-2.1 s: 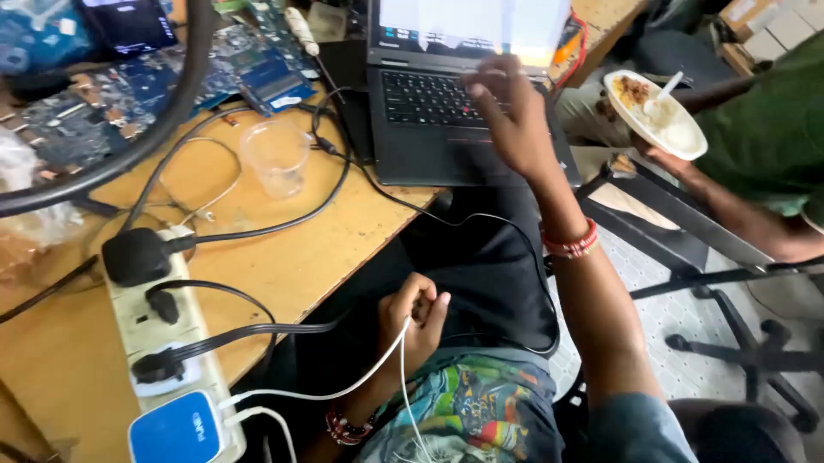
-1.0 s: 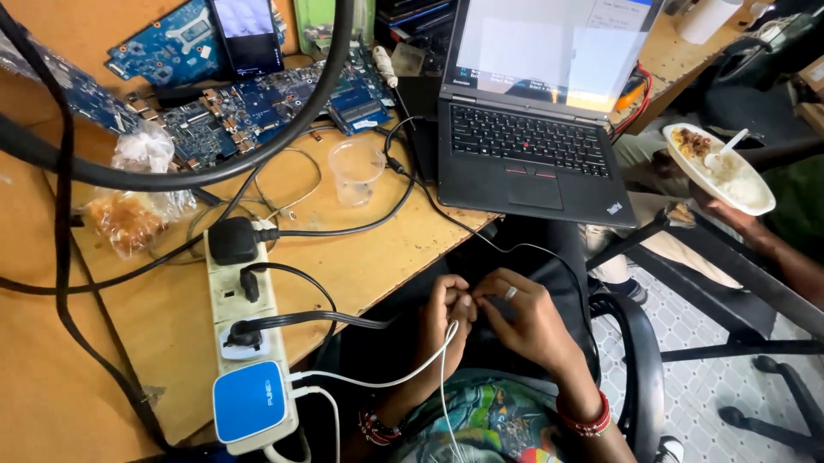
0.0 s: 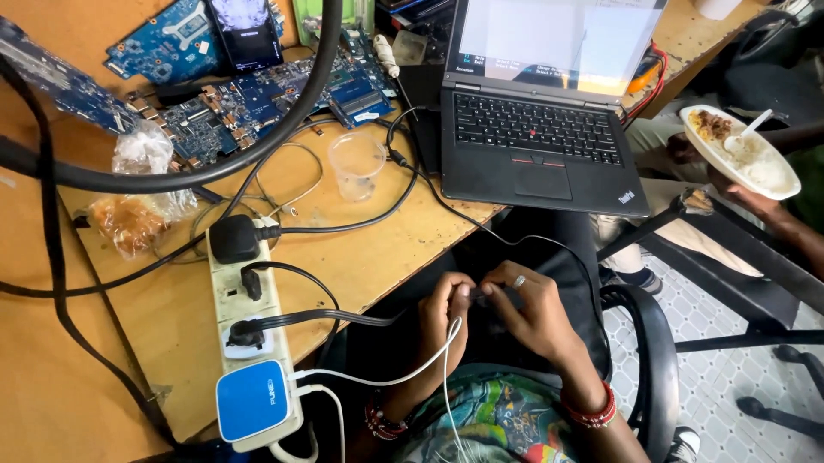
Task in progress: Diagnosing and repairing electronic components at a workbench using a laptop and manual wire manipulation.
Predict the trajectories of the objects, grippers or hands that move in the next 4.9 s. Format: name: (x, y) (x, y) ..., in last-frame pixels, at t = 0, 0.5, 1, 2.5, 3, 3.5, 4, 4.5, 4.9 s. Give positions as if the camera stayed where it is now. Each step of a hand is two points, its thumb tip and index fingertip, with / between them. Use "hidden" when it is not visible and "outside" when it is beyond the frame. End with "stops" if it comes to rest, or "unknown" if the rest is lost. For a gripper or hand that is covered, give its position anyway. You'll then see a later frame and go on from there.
short thin wire piece: (476, 292) (475, 293) (474, 294) (491, 286) (493, 287) (491, 291) (498, 295) (500, 294) (495, 287)
left hand: (463, 289)/(472, 290) (462, 288)/(471, 284) (463, 288)/(472, 283) (482, 294)/(490, 290) (481, 293)/(488, 296) (481, 296)/(485, 304) (496, 304)/(494, 312) (498, 305)/(504, 308) (485, 294)/(499, 290)
right hand: (487, 285)/(483, 291) (485, 294)/(487, 309) (482, 296)/(483, 307) (500, 274)/(503, 286) (501, 273)/(504, 288) (496, 278)/(503, 290) (499, 275)/(503, 289) (503, 273)/(506, 292) (500, 271)/(501, 287)

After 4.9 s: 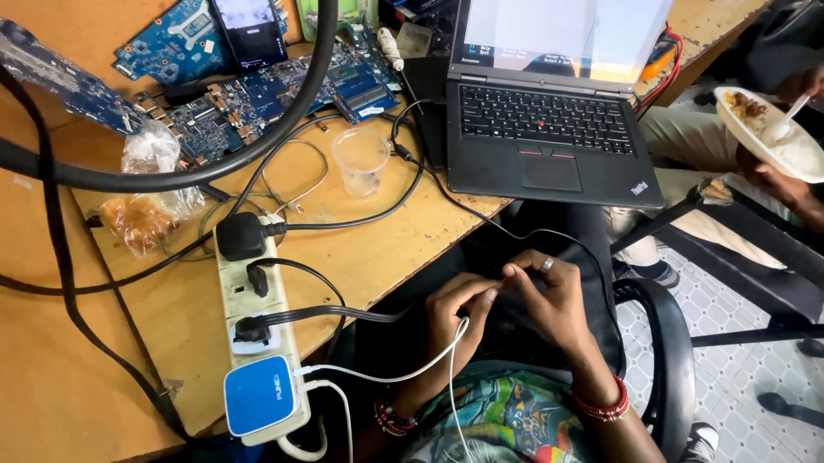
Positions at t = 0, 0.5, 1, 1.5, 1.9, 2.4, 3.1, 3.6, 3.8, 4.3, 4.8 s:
short thin wire piece: (501, 282) (503, 284) (503, 284) (489, 282) (489, 281) (485, 279) (490, 283) (494, 281) (494, 278) (495, 276) (488, 282)
left hand: (490, 289)/(505, 284) (499, 293)/(501, 284) (501, 297)/(502, 294) (484, 285)/(484, 287) (485, 284)/(486, 285) (477, 279)/(480, 273) (490, 286)/(488, 283) (491, 292)/(491, 276) (493, 299)/(490, 266) (488, 290)/(492, 268) (475, 283)/(488, 269)
right hand: (506, 265)/(507, 281) (511, 262)/(507, 277) (508, 263)/(502, 272) (488, 278)/(489, 270) (488, 277)/(487, 268) (492, 275)/(487, 271) (492, 277)/(489, 275) (496, 273)/(494, 271) (498, 271)/(497, 270) (500, 269)/(503, 269) (492, 278)/(494, 279)

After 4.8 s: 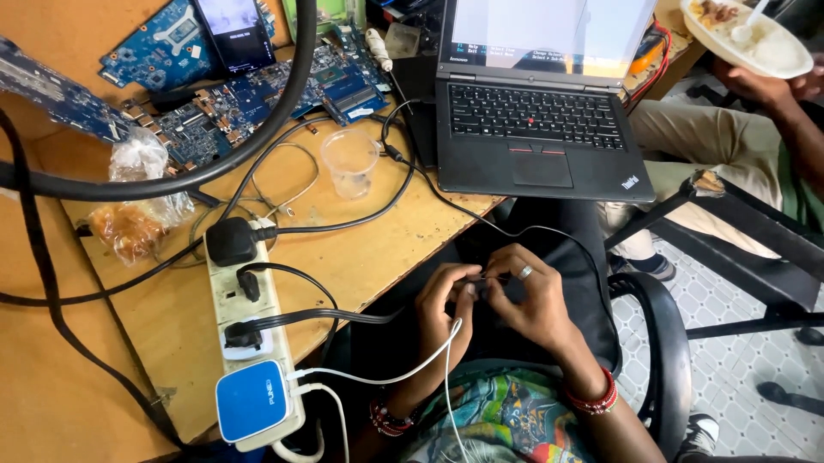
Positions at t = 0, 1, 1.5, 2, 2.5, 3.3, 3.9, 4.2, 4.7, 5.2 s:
short thin wire piece: (480, 280) (494, 272) (481, 277) (475, 281) (496, 271) (485, 278) (481, 286) (487, 281) (493, 280) (486, 286)
left hand: (467, 282)/(480, 268) (491, 292)/(488, 269) (477, 288)/(475, 271) (462, 282)/(467, 272) (496, 297)/(498, 274) (484, 291)/(483, 269) (475, 282)/(480, 274) (481, 287)/(485, 275) (489, 293)/(491, 273) (479, 286)/(487, 278)
right hand: (484, 277)/(486, 277) (494, 265)/(497, 269) (485, 268)/(485, 267) (482, 278)/(479, 279) (499, 263)/(501, 263) (487, 273)/(490, 273) (481, 288)/(485, 287) (487, 277)/(492, 279) (494, 268)/(499, 268) (487, 279)/(492, 285)

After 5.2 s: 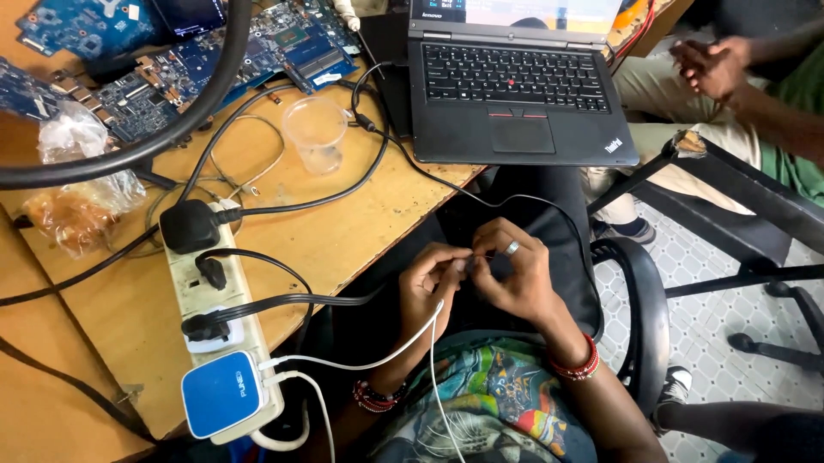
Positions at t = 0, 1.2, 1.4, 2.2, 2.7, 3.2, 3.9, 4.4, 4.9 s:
left hand: (462, 260)/(470, 251) (458, 257)/(458, 249) (457, 257)/(458, 251) (447, 253)/(451, 253) (447, 246)/(452, 251) (461, 252)/(464, 254) (468, 260)/(471, 259) (466, 261)/(471, 268) (466, 264)/(471, 261)
right hand: (469, 253)/(474, 258) (462, 248)/(471, 245) (462, 254)/(470, 253) (467, 277)/(460, 259) (623, 121)/(624, 98) (600, 100)/(609, 59) (455, 284)/(463, 264) (462, 292)/(456, 251) (474, 267)/(473, 251)

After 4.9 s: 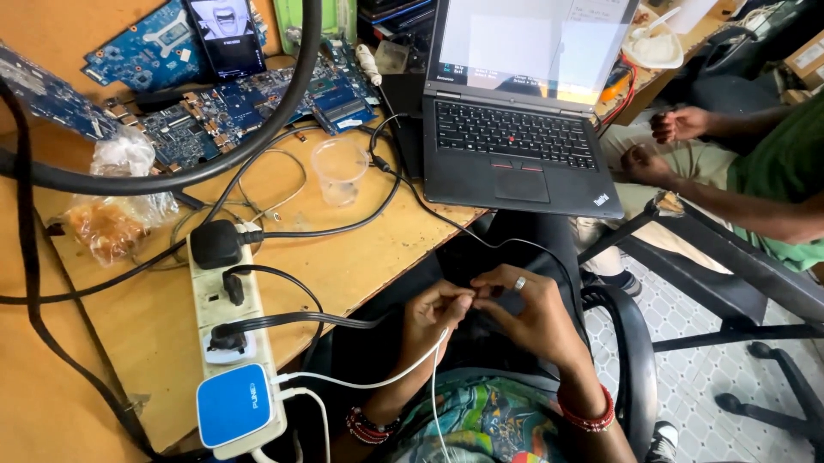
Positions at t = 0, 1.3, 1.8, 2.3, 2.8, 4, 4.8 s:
short thin wire piece: (474, 295) (473, 296) (472, 296) (477, 296) (480, 297) (489, 307) (475, 296)
left hand: (466, 299)/(470, 297) (471, 302)/(471, 302) (470, 298)/(471, 301) (470, 301)/(473, 304) (477, 305)/(481, 301) (493, 317)/(489, 325) (469, 301)/(472, 297)

